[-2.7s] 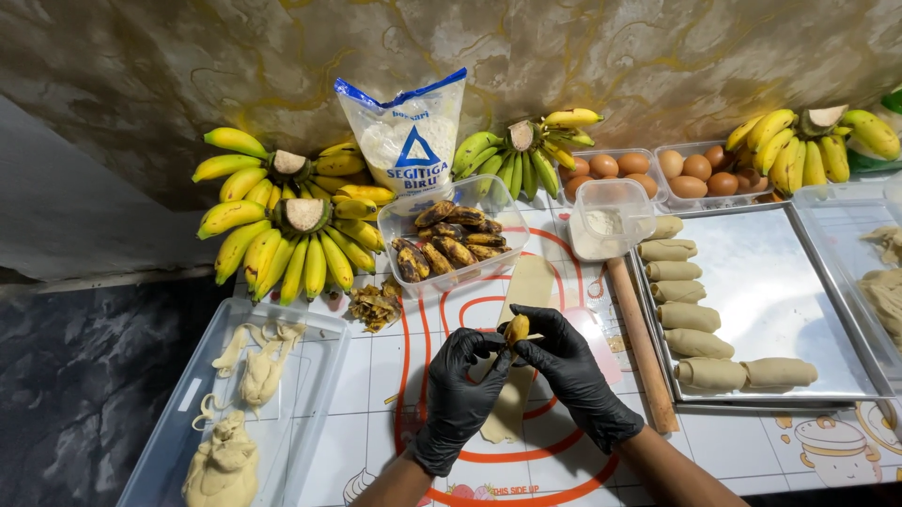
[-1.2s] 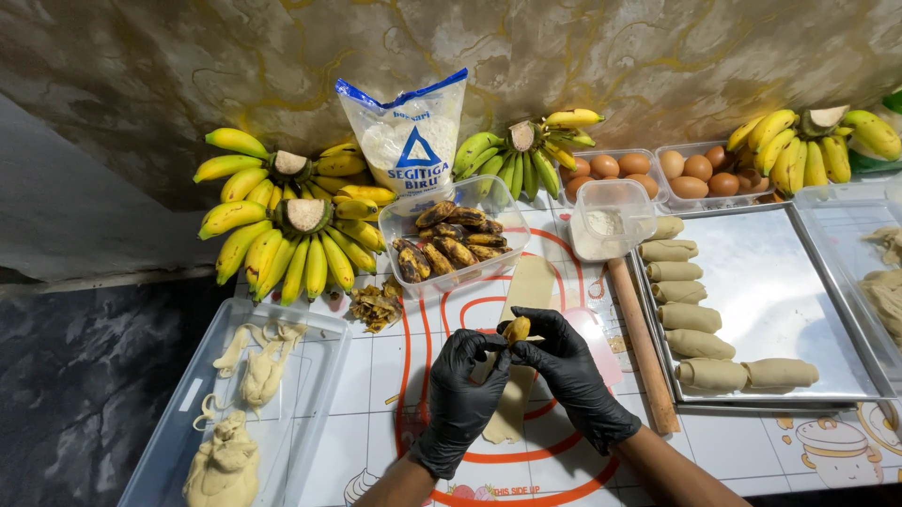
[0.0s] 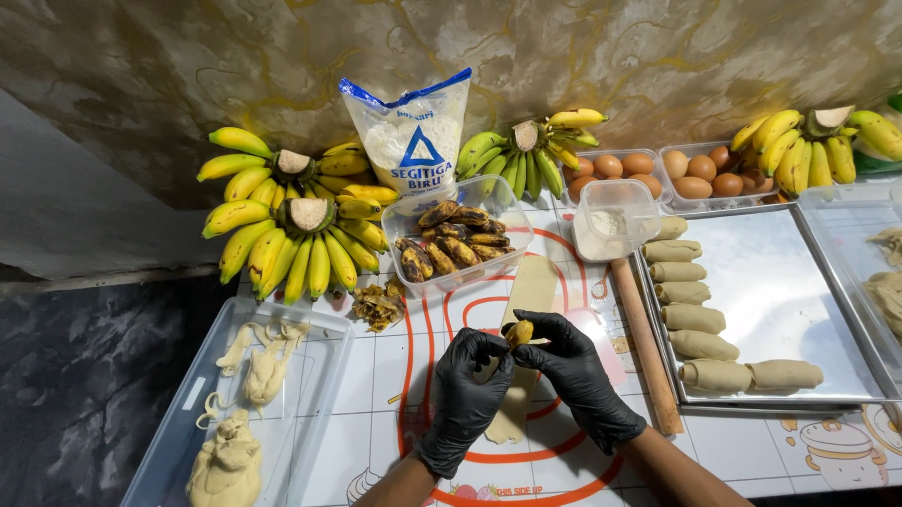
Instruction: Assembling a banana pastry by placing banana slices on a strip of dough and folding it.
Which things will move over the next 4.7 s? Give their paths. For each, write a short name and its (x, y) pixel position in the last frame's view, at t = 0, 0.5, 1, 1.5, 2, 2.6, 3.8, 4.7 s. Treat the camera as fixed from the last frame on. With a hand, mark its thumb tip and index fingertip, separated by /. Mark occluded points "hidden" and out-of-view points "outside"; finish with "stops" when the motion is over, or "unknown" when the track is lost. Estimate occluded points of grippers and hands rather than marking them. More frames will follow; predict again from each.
left hand: (507, 351)/(504, 350) (491, 346)/(490, 357) (462, 325)/(461, 324) (386, 292)/(368, 297) (387, 288)/(380, 298) (502, 344)/(500, 327) (502, 348)/(500, 336) (505, 344)/(507, 352)
right hand: (519, 350)/(517, 317) (521, 348)/(524, 314) (531, 334)/(531, 305) (524, 337)/(525, 302) (526, 335)/(527, 301) (514, 352)/(515, 311) stops

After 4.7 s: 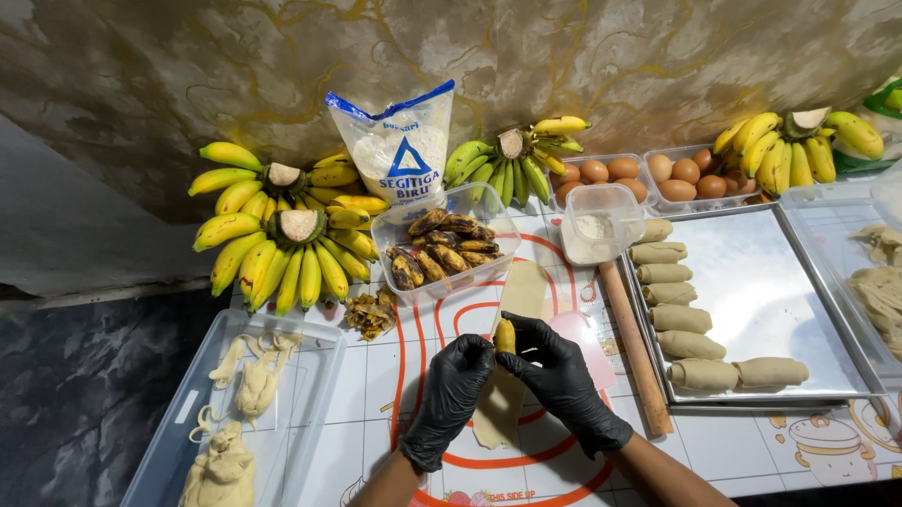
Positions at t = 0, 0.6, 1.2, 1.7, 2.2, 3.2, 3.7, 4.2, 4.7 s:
left hand: (494, 348)/(497, 356) (477, 343)/(477, 335) (358, 317)/(356, 294) (361, 318)/(364, 305) (368, 315)/(362, 309) (375, 314)/(380, 296) (385, 324)/(376, 315) (375, 318)/(373, 314) (401, 324)/(364, 316)
right hand: (499, 357)/(502, 320) (514, 343)/(506, 315) (509, 345)/(504, 314) stops

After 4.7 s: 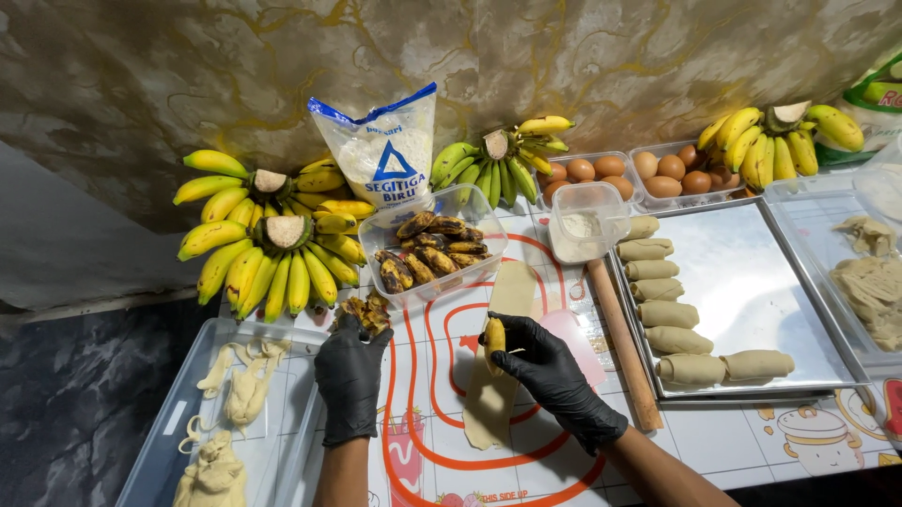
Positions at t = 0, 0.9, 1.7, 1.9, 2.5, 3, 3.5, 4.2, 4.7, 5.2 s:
small peeled banana: (495, 342) (493, 346) (492, 347) (491, 347) (491, 347) (490, 346) (490, 346) (494, 378) (481, 423) (485, 428)
left hand: (391, 329)/(354, 322) (327, 315)/(345, 285) (346, 307)/(335, 286) (333, 317)/(331, 287) (384, 312)/(360, 316) (345, 313)/(346, 323) (357, 315)/(328, 285) (443, 346)/(445, 330) (472, 439)/(475, 426) (462, 435)/(470, 435)
right hand: (494, 354)/(487, 320) (493, 357)/(486, 323) (492, 359)/(487, 323) (491, 359)/(485, 324) (491, 359)/(484, 324) (491, 359)/(484, 324) (491, 358)/(486, 324) (497, 396)/(492, 360) (489, 435)/(486, 418) (504, 437)/(484, 411)

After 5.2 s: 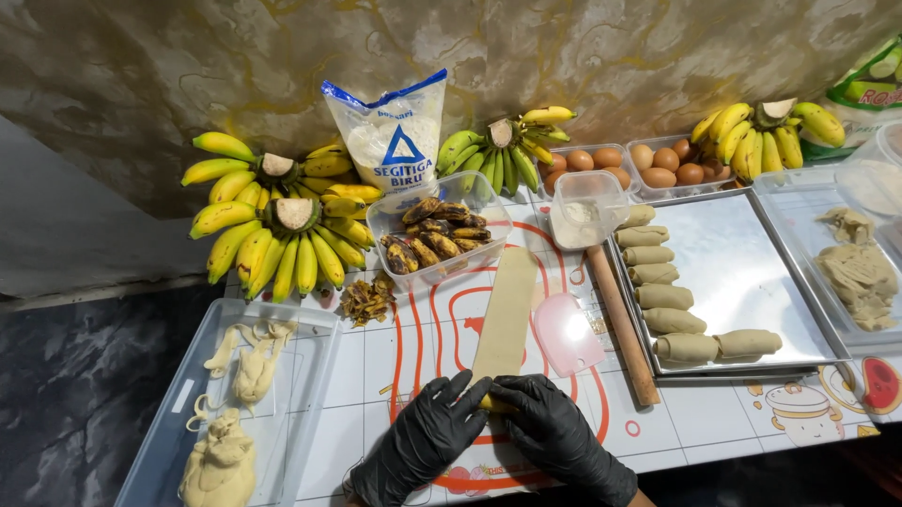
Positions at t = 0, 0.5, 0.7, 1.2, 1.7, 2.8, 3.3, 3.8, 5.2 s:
small peeled banana: (495, 403) (488, 394) (491, 394) (489, 401) (501, 384) (511, 309) (489, 246) hidden (476, 323)
flat strip of dough: (506, 327) (507, 322) (509, 324) (509, 326) (508, 325) (516, 294) (490, 305) (454, 351) (453, 348)
left hand: (472, 410)/(480, 410) (479, 405)/(482, 390) (488, 414)/(486, 382) (489, 408)/(490, 379) (491, 390)/(490, 360) (510, 334)/(507, 298) (499, 263)/(489, 247) (476, 318)/(477, 313) (453, 304)/(459, 303)
right hand: (513, 412)/(494, 387) (490, 424)/(493, 378) (500, 411)/(497, 378) (497, 410)/(495, 382) (511, 396)/(505, 356) (507, 322)/(513, 298) (494, 261)/(501, 232) (486, 329)/(478, 316) (508, 286)/(506, 284)

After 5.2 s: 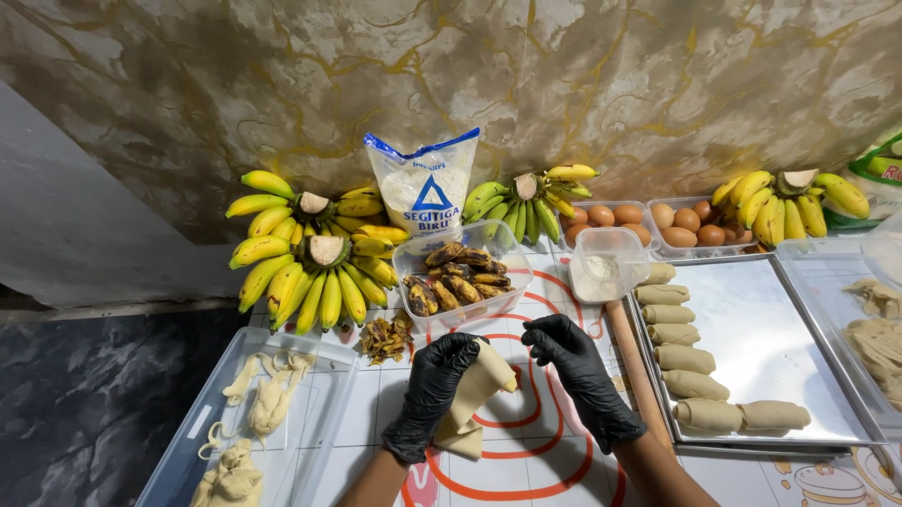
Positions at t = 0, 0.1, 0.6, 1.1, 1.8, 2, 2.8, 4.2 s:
left hand: (474, 347)/(479, 347) (468, 346)/(472, 340) (460, 342)/(467, 343) (474, 350)/(477, 344) (472, 349)/(474, 341) (472, 348)/(474, 342) (499, 365)/(481, 378) (494, 361)/(490, 363)
right hand: (530, 334)/(528, 332) (539, 328)/(543, 323) (573, 327)/(568, 288) (560, 337)/(545, 298) (554, 327)/(534, 317) (551, 324)/(529, 322) (512, 366)/(509, 346) (521, 360)/(500, 352)

